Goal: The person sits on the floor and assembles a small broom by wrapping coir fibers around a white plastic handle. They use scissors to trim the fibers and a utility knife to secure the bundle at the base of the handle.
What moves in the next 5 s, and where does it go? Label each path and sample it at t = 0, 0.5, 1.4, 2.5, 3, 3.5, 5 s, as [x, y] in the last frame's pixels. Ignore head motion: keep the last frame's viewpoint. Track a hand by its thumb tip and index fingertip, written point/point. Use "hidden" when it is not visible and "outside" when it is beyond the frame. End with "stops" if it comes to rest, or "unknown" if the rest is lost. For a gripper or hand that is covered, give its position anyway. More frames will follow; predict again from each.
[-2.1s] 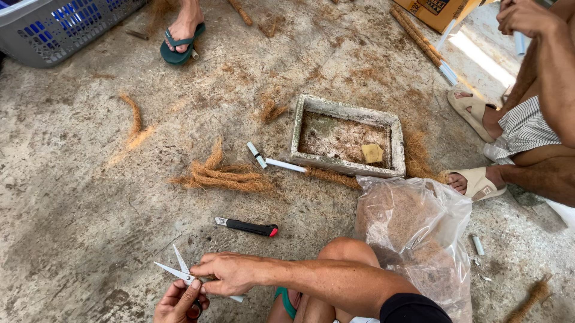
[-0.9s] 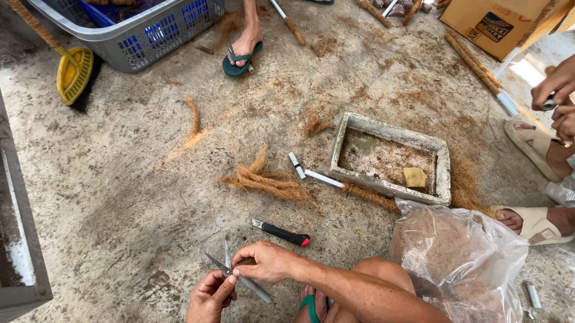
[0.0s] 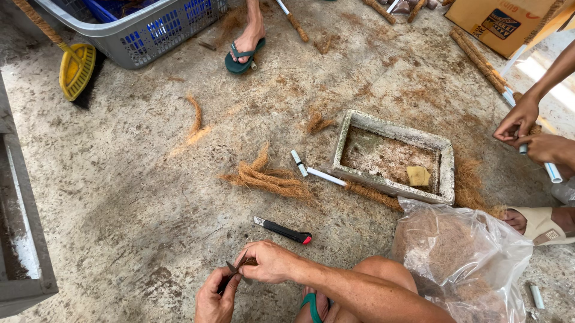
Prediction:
black-handled scissors: [231, 273] [235, 276] [233, 278] [232, 276] [236, 275] [220, 267] [224, 267]
left hand: [239, 276]/[236, 271] [240, 279]/[237, 272] [231, 285]/[229, 280] [230, 287]/[229, 284] [233, 285]/[236, 283] [224, 273]/[224, 271] [226, 270]/[224, 268]
right hand: [244, 271]/[237, 267] [244, 278]/[242, 272] [240, 278]/[237, 274] [246, 270]/[241, 267] [245, 270]/[242, 268] [232, 262]/[228, 259] [235, 263]/[229, 260]

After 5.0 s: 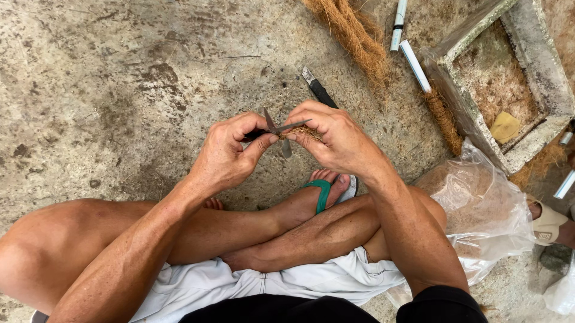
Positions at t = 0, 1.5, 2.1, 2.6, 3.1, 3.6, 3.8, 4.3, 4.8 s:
black-handled scissors: [272, 131] [269, 114] [271, 120] [271, 121] [273, 124] [275, 126] [273, 123] [271, 121] [269, 117]
short pale plastic tube: [286, 147] [283, 128] [281, 134] [299, 159] [300, 160] [296, 157] [297, 155] [298, 155] [284, 141]
small tuft of coir fiber: [304, 133] [284, 100] [287, 106] [290, 111] [291, 109] [298, 109] stops
left hand: [274, 137]/[271, 133] [265, 120]/[265, 126] [267, 122]/[268, 127] [265, 120]/[265, 129] [268, 126]/[268, 127] [267, 127]/[267, 128] [265, 123]/[265, 126] [262, 116]/[261, 120] [256, 111]/[254, 111]
right hand: [289, 136]/[284, 128] [281, 136]/[289, 103] [276, 139]/[279, 125] [279, 138]/[275, 133] [281, 134]/[273, 131] [286, 125]/[274, 133] [285, 125]/[272, 134] [286, 124]/[272, 132] [281, 125]/[277, 146]

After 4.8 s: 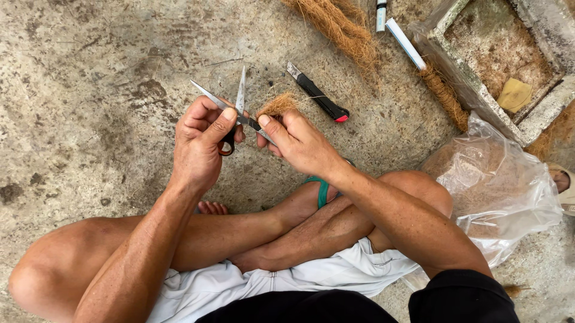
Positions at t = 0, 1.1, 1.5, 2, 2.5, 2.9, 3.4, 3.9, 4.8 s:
black-handled scissors: [236, 115] [222, 118] [202, 125] stops
short pale plastic tube: [267, 135] [289, 131] [258, 127] [259, 128] [257, 132] [253, 124] [255, 129] [256, 144] [257, 130]
small tuft of coir fiber: [277, 105] [316, 89] [290, 109] [291, 126] [295, 122] [284, 124] [265, 140] [265, 118] [249, 118]
left hand: [232, 109]/[231, 109] [234, 117]/[221, 99] [268, 135]/[270, 116] [267, 135]/[268, 110] [269, 136]/[271, 111] [259, 126]/[262, 112] [259, 127]/[266, 117] [251, 131]/[273, 122] [258, 133]/[258, 98]
right hand: [261, 120]/[262, 141] [297, 98]/[285, 95] [272, 120]/[266, 104] [285, 132]/[272, 116] [288, 127]/[282, 114] [282, 136]/[272, 117] [272, 143]/[261, 126] [279, 114]/[277, 109] [273, 129]/[263, 114]

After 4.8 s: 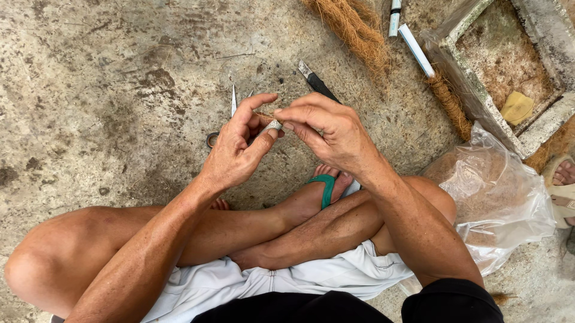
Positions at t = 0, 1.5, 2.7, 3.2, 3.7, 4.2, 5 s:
short pale plastic tube: [271, 128] [251, 117] [256, 123] [253, 124] [252, 123] [274, 126] [282, 133]
small tuft of coir fiber: [265, 117] hidden hidden hidden [294, 109] [297, 110] [294, 132]
left hand: [273, 132]/[275, 97] [277, 124]/[280, 117] [279, 127]/[281, 126] [282, 130]/[282, 127] [272, 135]/[278, 113] [265, 138]/[283, 106] [271, 138]/[287, 122]
right hand: [289, 129]/[280, 113] [292, 133]/[280, 117] [292, 140]/[287, 129] [292, 141]/[284, 129] [307, 115]/[302, 105] [305, 125]/[299, 114] [294, 136]/[293, 126]

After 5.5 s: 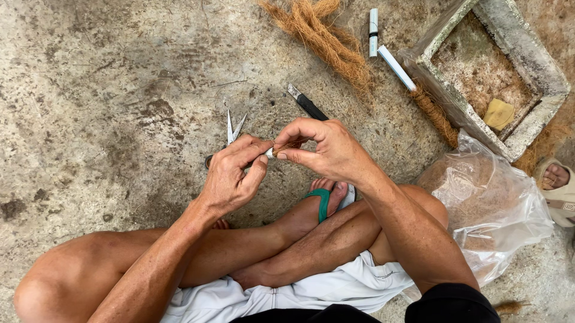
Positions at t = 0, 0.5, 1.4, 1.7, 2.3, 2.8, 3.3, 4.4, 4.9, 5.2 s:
short pale plastic tube: [267, 153] [264, 152] [262, 149] [264, 147] [256, 151] [250, 153] hidden [260, 152] [263, 159] [263, 159]
small tuft of coir fiber: [283, 149] [279, 151] [276, 148] [279, 142] [276, 142] [267, 138] [264, 144] [267, 151] [267, 156] [267, 158]
left hand: [261, 157]/[270, 144] [262, 155]/[270, 143] [265, 153]/[269, 142] [266, 153]/[271, 139] [266, 153]/[268, 132] [265, 148]/[268, 133] [256, 143]/[270, 139] [257, 153]/[263, 147] [263, 158]/[265, 157] [260, 159]/[261, 158]
right hand: [281, 156]/[279, 146] [286, 155]/[273, 147] [280, 150]/[272, 141] [279, 148]/[277, 135] [290, 142]/[277, 135] [275, 142]/[275, 133] [277, 156]/[262, 143] [277, 159]/[264, 146] [276, 159]/[272, 154] [276, 156]/[268, 153]

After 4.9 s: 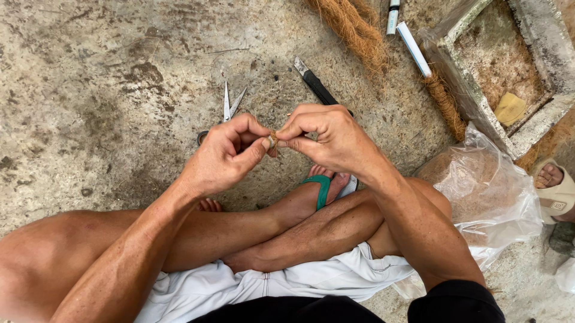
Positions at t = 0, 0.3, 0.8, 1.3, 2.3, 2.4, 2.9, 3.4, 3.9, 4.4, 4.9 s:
short pale plastic tube: [269, 142] [269, 142] [254, 157] [266, 145] [270, 143] [270, 139] [272, 143] [259, 142] [273, 148] [263, 150] [268, 161]
small tuft of coir fiber: [275, 139] [274, 142] [275, 149] [278, 144] [277, 145] [277, 142] [279, 144] [275, 141] [283, 149] [280, 147] [281, 161]
left hand: [269, 141]/[271, 140] [266, 142]/[266, 140] [267, 158]/[266, 152] [267, 151]/[265, 143] [270, 156]/[262, 152] [269, 149]/[262, 145] [274, 152]/[264, 147] [274, 146]/[273, 127] [278, 158]/[280, 141] [276, 158]/[279, 138] [275, 174]/[281, 160]
right hand: [284, 143]/[280, 137] [284, 141]/[276, 136] [279, 148]/[273, 135] [286, 151]/[277, 139] [282, 147]/[278, 140] [283, 145]/[273, 132] [283, 146]/[277, 138] [285, 144]/[278, 138] [286, 149]/[287, 147] [288, 148]/[279, 139] [284, 163]/[279, 153]

